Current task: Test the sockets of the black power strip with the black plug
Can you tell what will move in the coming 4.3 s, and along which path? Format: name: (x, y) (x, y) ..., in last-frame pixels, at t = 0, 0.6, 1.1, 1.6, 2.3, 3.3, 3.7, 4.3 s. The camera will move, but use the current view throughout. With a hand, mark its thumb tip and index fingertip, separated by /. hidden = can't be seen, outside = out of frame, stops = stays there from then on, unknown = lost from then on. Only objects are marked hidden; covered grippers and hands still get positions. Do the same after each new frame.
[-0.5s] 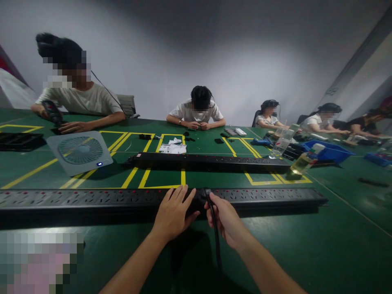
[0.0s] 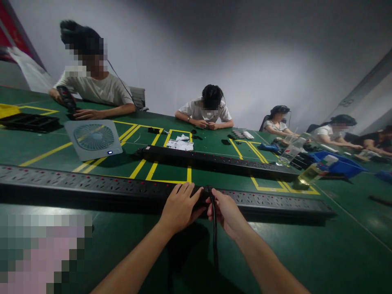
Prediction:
black plug with cable: (208, 191) (207, 194) (205, 194) (209, 194) (205, 192) (209, 194) (209, 193) (230, 192)
left hand: (203, 205)/(204, 188) (200, 202)/(203, 189) (201, 202)/(203, 188) (204, 204)/(202, 187) (204, 203)/(202, 188) (197, 201)/(203, 189) (199, 201)/(203, 189) (206, 204)/(204, 189)
right hand: (213, 190)/(207, 200) (209, 191)/(204, 205) (209, 192)/(203, 206) (213, 182)/(215, 193) (207, 176)/(205, 183) (211, 200)/(201, 210) (212, 195)/(202, 204) (232, 198)/(221, 210)

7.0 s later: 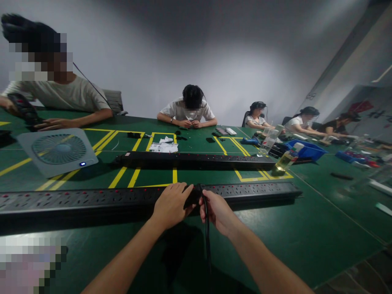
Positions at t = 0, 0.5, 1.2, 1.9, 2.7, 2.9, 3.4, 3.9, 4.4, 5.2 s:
right hand: (205, 191)/(199, 202) (204, 190)/(200, 199) (200, 192)/(194, 202) (205, 192)/(200, 198) (200, 193)/(194, 204) (204, 191)/(199, 199) (205, 191)/(200, 199) (203, 191)/(198, 201) (199, 193)/(194, 204) (197, 174)/(197, 180)

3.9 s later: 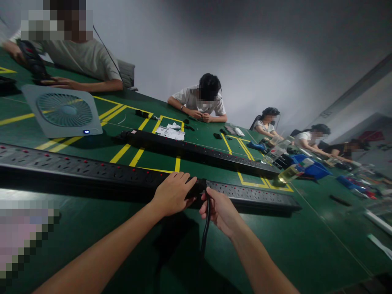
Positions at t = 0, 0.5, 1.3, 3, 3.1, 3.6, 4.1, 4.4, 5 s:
right hand: (208, 187)/(201, 196) (204, 188)/(196, 198) (204, 168)/(201, 174) (223, 235)/(220, 239) (215, 204)/(212, 211) (209, 189)/(197, 197) (206, 192)/(197, 198) stops

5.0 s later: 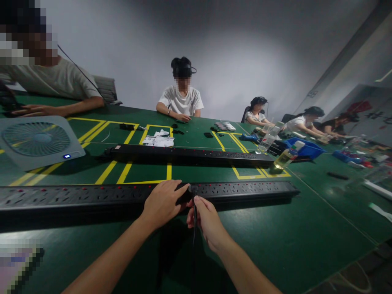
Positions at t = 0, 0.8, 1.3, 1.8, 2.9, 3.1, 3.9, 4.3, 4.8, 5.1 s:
black plug with cable: (192, 190) (200, 176) (238, 196) (245, 202) (241, 201) (230, 197) (196, 188) (200, 187) (196, 188) (196, 188)
long black power strip: (148, 198) (146, 200) (150, 201) (153, 200) (146, 202) (145, 201) (139, 198) stops
left hand: (183, 199)/(189, 185) (187, 202)/(189, 185) (193, 202)/(191, 183) (205, 204)/(197, 183) (193, 204)/(192, 183) (192, 200)/(189, 183) (189, 200)/(187, 188) stops
right hand: (195, 195)/(189, 203) (204, 183)/(196, 192) (246, 209)/(238, 218) (255, 216)/(246, 224) (251, 213)/(243, 223) (236, 203)/(229, 216) (201, 186)/(195, 198) (205, 187)/(198, 196) (200, 188)/(191, 193) (199, 189)/(191, 194)

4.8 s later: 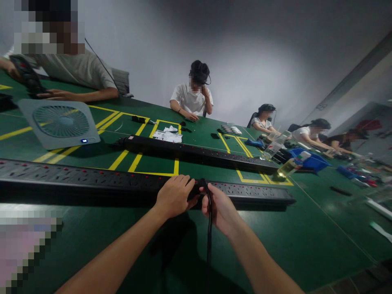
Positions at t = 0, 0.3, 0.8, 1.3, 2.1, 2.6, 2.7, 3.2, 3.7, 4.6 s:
right hand: (209, 184)/(199, 188) (208, 185)/(200, 189) (209, 185)/(201, 189) (203, 186)/(197, 196) (202, 187)/(197, 200) (198, 168)/(199, 178) (198, 168)/(198, 178) (199, 169)/(198, 177) (205, 169)/(203, 176) (205, 187)/(198, 195)

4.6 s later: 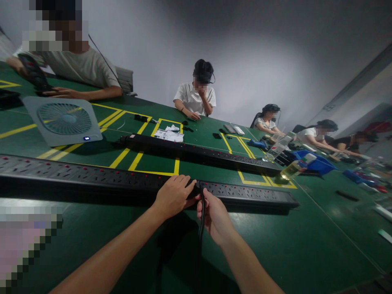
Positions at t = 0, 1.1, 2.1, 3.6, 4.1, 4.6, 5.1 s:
black plug with cable: (201, 187) (208, 186) (260, 194) (254, 193) stops
long black power strip: (150, 186) (151, 187) (158, 190) (161, 190) (172, 193) stops
left hand: (195, 196)/(197, 182) (196, 196)/(197, 181) (206, 202)/(203, 179) (211, 200)/(205, 180) (221, 213)/(220, 200) (224, 210)/(221, 208) (225, 216)/(224, 215)
right hand: (204, 188)/(197, 196) (212, 190)/(204, 198) (256, 198)/(254, 212) (251, 195)/(245, 208) stops

